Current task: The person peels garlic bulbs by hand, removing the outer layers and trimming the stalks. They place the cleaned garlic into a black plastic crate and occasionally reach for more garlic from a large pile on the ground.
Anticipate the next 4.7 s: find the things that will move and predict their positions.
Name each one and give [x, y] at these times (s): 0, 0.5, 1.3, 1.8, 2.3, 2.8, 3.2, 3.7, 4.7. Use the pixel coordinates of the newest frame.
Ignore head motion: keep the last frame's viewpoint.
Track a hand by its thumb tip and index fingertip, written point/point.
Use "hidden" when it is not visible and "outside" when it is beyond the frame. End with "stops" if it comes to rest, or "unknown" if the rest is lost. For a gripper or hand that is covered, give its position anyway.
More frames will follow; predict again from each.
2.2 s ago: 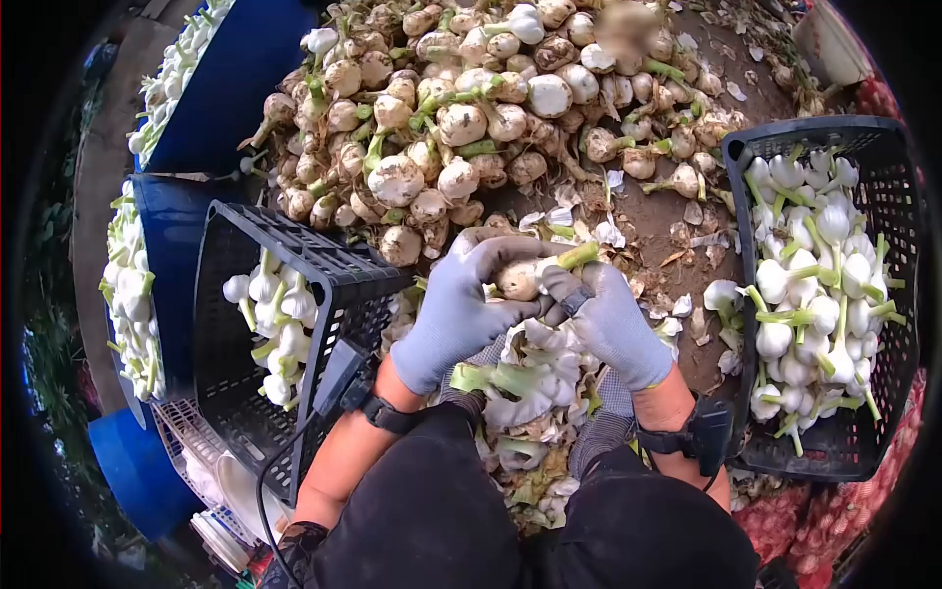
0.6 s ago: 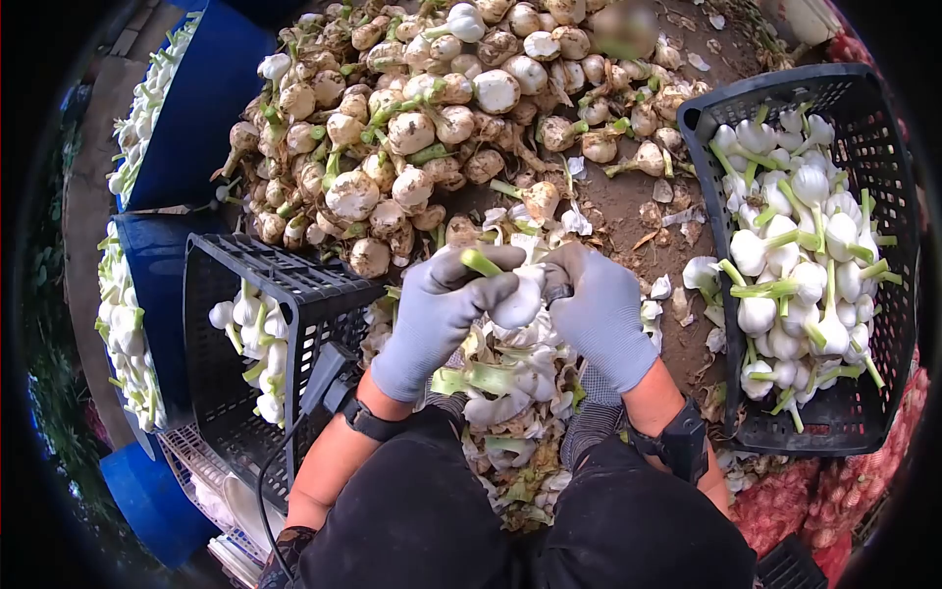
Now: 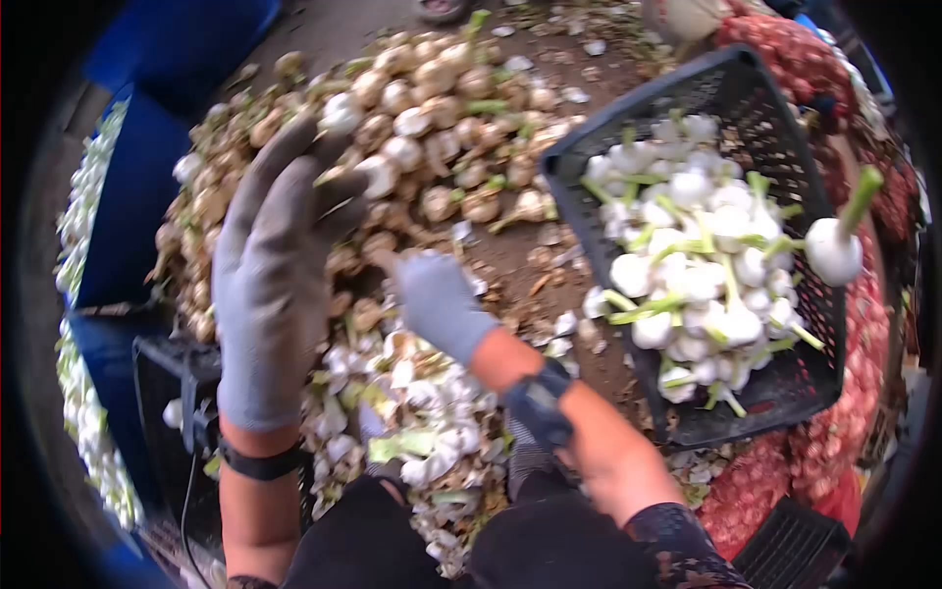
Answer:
garlic bulb with green stalk: [381, 247] [429, 306] [421, 335] [412, 352] [343, 271] hidden hidden hidden hidden
garlic bulb with green stalk: hidden hidden hidden hidden [402, 303] [393, 311] [376, 341] [374, 341] [262, 356]
left hand: [283, 170]/[315, 116] [429, 336]/[418, 282] [388, 324]/[419, 306] [411, 363]/[410, 331] [303, 270]/[333, 239] [403, 332]/[375, 278] [422, 360]/[390, 292] [401, 345]/[400, 303] [230, 333]/[251, 311]
right hand: [403, 290]/[390, 269] [455, 298]/[463, 296] [448, 341]/[449, 324] [444, 391]/[428, 380] [488, 460]/[469, 448] [412, 298]/[422, 294] [419, 316]/[420, 332] [421, 337]/[414, 330] [464, 455]/[447, 441]

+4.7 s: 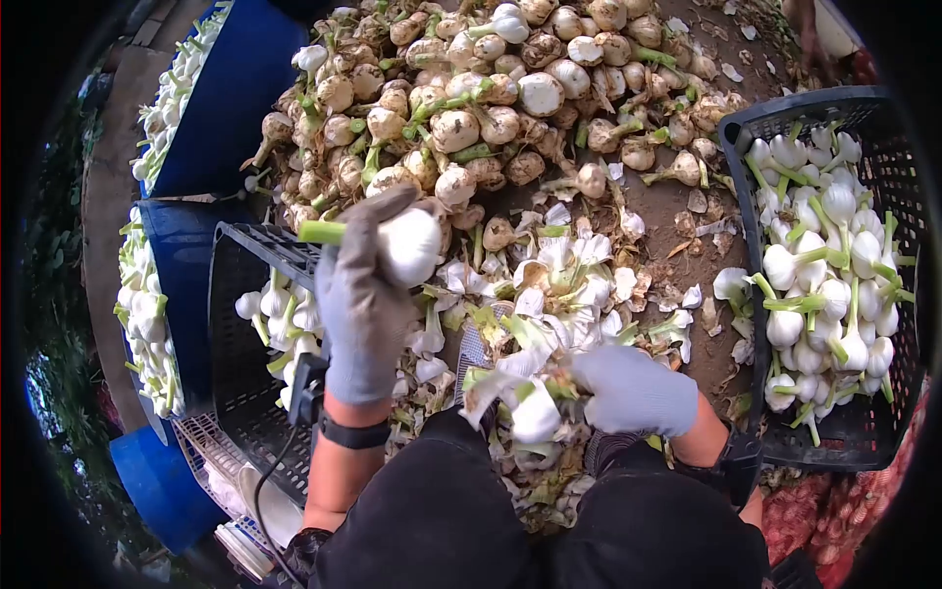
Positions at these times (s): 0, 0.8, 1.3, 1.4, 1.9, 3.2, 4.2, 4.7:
garlic bulb with green stalk: [499, 234] [524, 249] [578, 291] [578, 291] [566, 281] [536, 250] hidden hidden
garlic bulb with green stalk: hidden hidden hidden hidden hidden hidden [572, 277] [562, 296]
left hand: [365, 211]/[394, 192] [531, 261]/[522, 225] [593, 330]/[587, 256] [599, 330]/[593, 259] [544, 251]/[584, 251] [501, 216]/[547, 218] [579, 319]/[568, 250] [569, 329]/[576, 266]
right hand: [586, 404]/[569, 385] [597, 318]/[577, 291] [607, 284]/[589, 292] [606, 289]/[590, 292] [599, 298]/[605, 271] [565, 311]/[573, 285] [580, 290]/[570, 261] [598, 300]/[579, 299]

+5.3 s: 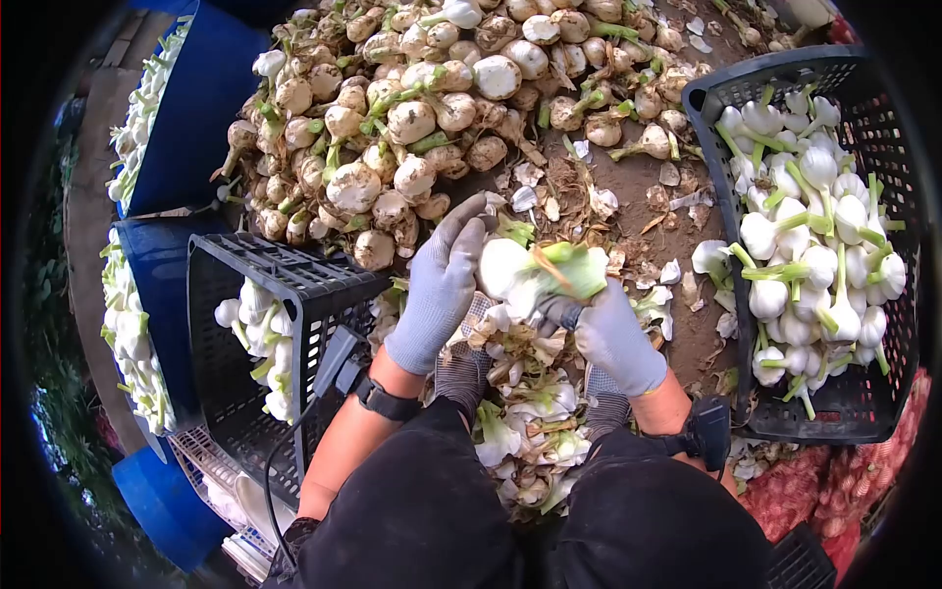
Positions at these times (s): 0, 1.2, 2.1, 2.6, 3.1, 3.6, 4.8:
garlic bulb with green stalk: [508, 269] [241, 375] hidden hidden hidden hidden hidden
garlic bulb with green stalk: hidden [489, 271] [530, 263] [527, 261] [502, 284] [646, 164] hidden
garlic bulb with green stalk: hidden [654, 141] [654, 141] [654, 141] [654, 141] [654, 141] [542, 243]
left hand: [483, 225]/[490, 209] [490, 290]/[489, 236] [540, 273]/[541, 235] [539, 276]/[527, 230] [507, 258]/[525, 256] [616, 139]/[620, 96] [564, 274]/[547, 212]
right hand: [545, 304]/[536, 292] [514, 277]/[510, 258] [559, 266]/[543, 273] [553, 272]/[549, 274] [577, 280]/[582, 271] [564, 346]/[560, 338] [575, 251]/[559, 242]

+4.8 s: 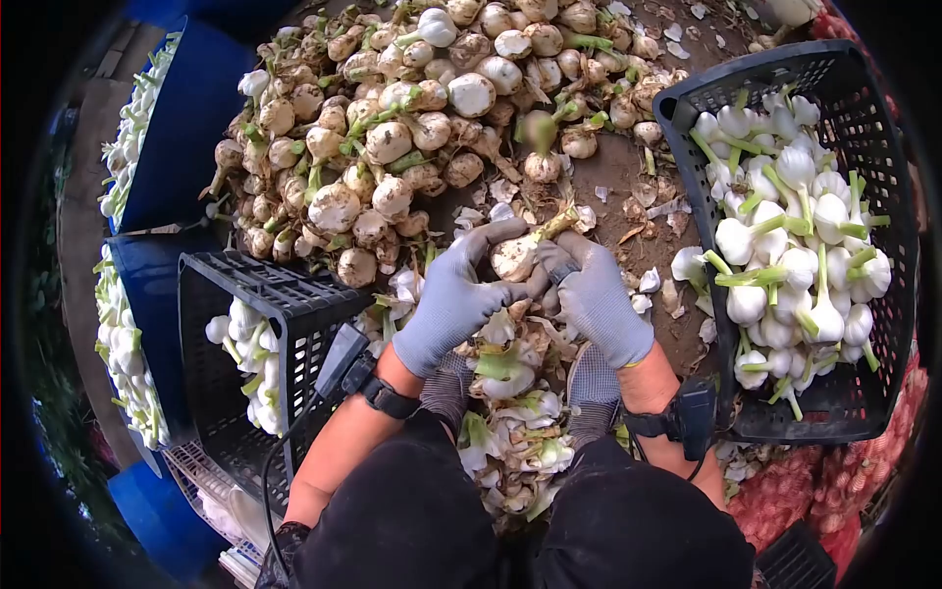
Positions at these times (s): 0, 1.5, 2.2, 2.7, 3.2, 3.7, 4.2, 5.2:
garlic bulb with green stalk: [517, 258] [510, 279] [507, 285] [807, 124] hidden hidden hidden hidden
garlic bulb with green stalk: hidden hidden hidden hidden hidden [518, 295] [513, 274] [475, 230]
left hand: [536, 289]/[519, 228] [539, 289]/[530, 258] [547, 303]/[539, 274] [637, 121]/[646, 91] [472, 306]/[476, 295] [540, 329]/[534, 249] [482, 251]/[520, 246] [438, 215]/[475, 200]
right hand: [547, 265]/[532, 256] [544, 310]/[540, 295] [585, 309]/[590, 301] [530, 405]/[504, 389] [560, 317]/[546, 271] [535, 282]/[524, 273] [553, 288]/[560, 275] [541, 408]/[515, 398]

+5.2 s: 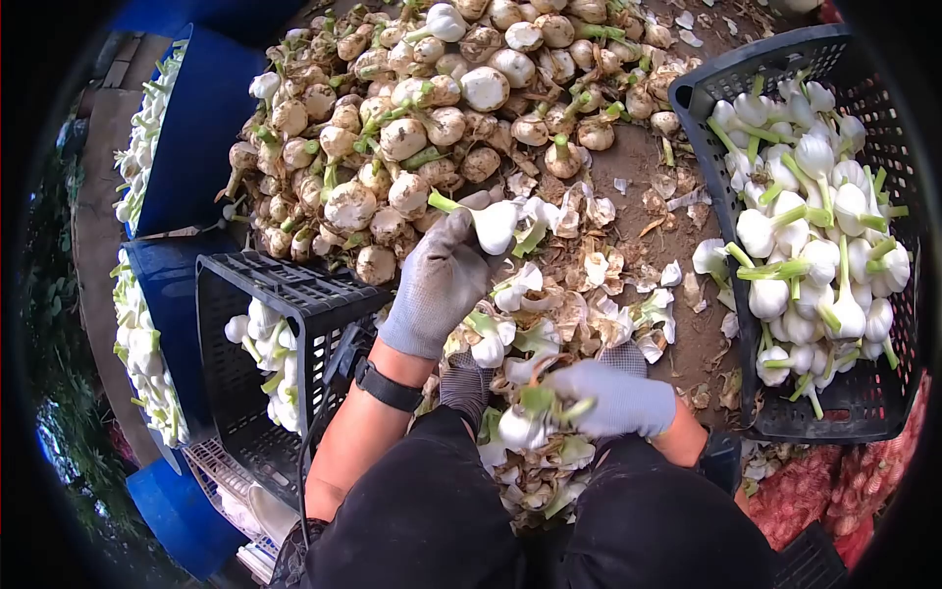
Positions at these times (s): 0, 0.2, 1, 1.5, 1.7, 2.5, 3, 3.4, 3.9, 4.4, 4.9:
garlic bulb with green stalk: [492, 225] [518, 207] [551, 266] [538, 256] [547, 262] hidden hidden hidden hidden hidden hidden
large garlic bulb with thick stalk: hidden hidden hidden [562, 125] [562, 125] [515, 234] [510, 273] [505, 252] [481, 273] [319, 271] [236, 316]
garlic bulb with green stalk: [562, 158] [562, 158] [562, 158] [562, 158] [562, 158] [562, 158] [562, 158] [562, 158] [562, 158] [562, 158] [511, 202]
left hand: [454, 210]/[491, 195] [477, 183]/[518, 181] [545, 246]/[555, 236] [554, 279]/[545, 275] [559, 283]/[547, 267] [527, 272]/[505, 203] [525, 317]/[510, 224] [512, 277]/[497, 205] [501, 283]/[490, 259] [223, 276]/[259, 241] [490, 233]/[473, 168]
right hand: [561, 405]/[535, 395] [566, 322]/[555, 272] [600, 260]/[587, 246] [571, 264]/[569, 243] [583, 268]/[577, 250] [556, 242]/[537, 217] [552, 290]/[536, 271] [543, 262]/[539, 249] [523, 315]/[508, 299] [579, 371]/[566, 345] [524, 198]/[516, 180]

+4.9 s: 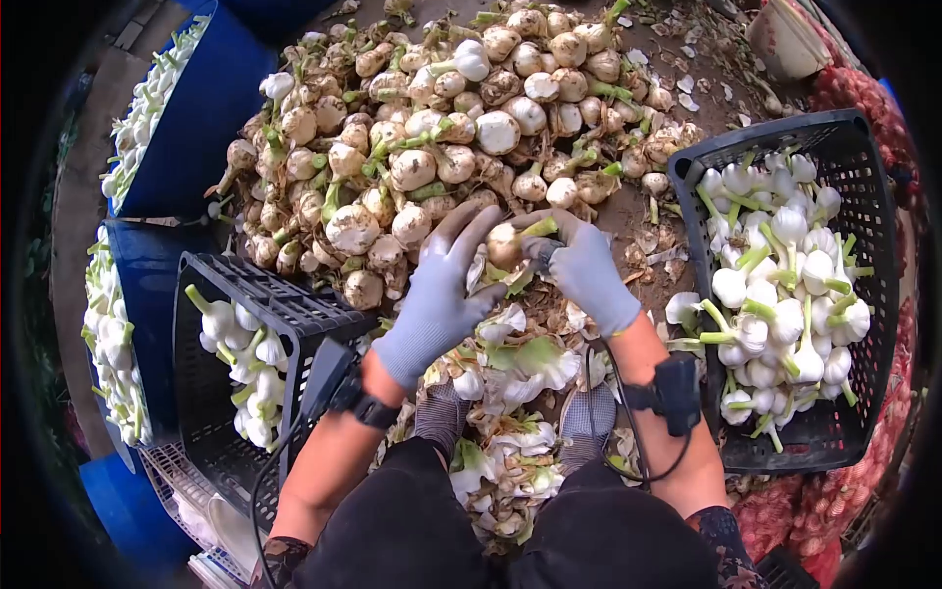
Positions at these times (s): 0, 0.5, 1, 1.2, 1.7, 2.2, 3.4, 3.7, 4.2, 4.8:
garlic bulb with green stalk: [506, 244] [504, 287] [520, 287] [515, 287] [496, 247] [809, 185] [809, 185] [809, 185] [809, 185] hidden
garlic bulb with green stalk: [562, 193] [562, 193] [562, 193] [562, 193] [562, 193] [562, 193] [529, 287] [525, 309] [543, 208] hidden
left hand: [495, 276]/[489, 214] [526, 316]/[523, 252] [534, 305]/[523, 246] [522, 256]/[526, 249] [465, 216]/[502, 205] [536, 227]/[529, 203] [543, 293]/[537, 267] [566, 322]/[559, 292] [523, 161]/[562, 151] [506, 385]/[497, 363]
right hand: [528, 246]/[520, 228] [541, 292]/[522, 298] [559, 302]/[551, 294] [553, 322]/[543, 318] [530, 449]/[519, 442] [587, 224]/[589, 214] [559, 315]/[549, 302] [540, 351]/[529, 322] [534, 409]/[525, 398] [558, 354]/[556, 345]

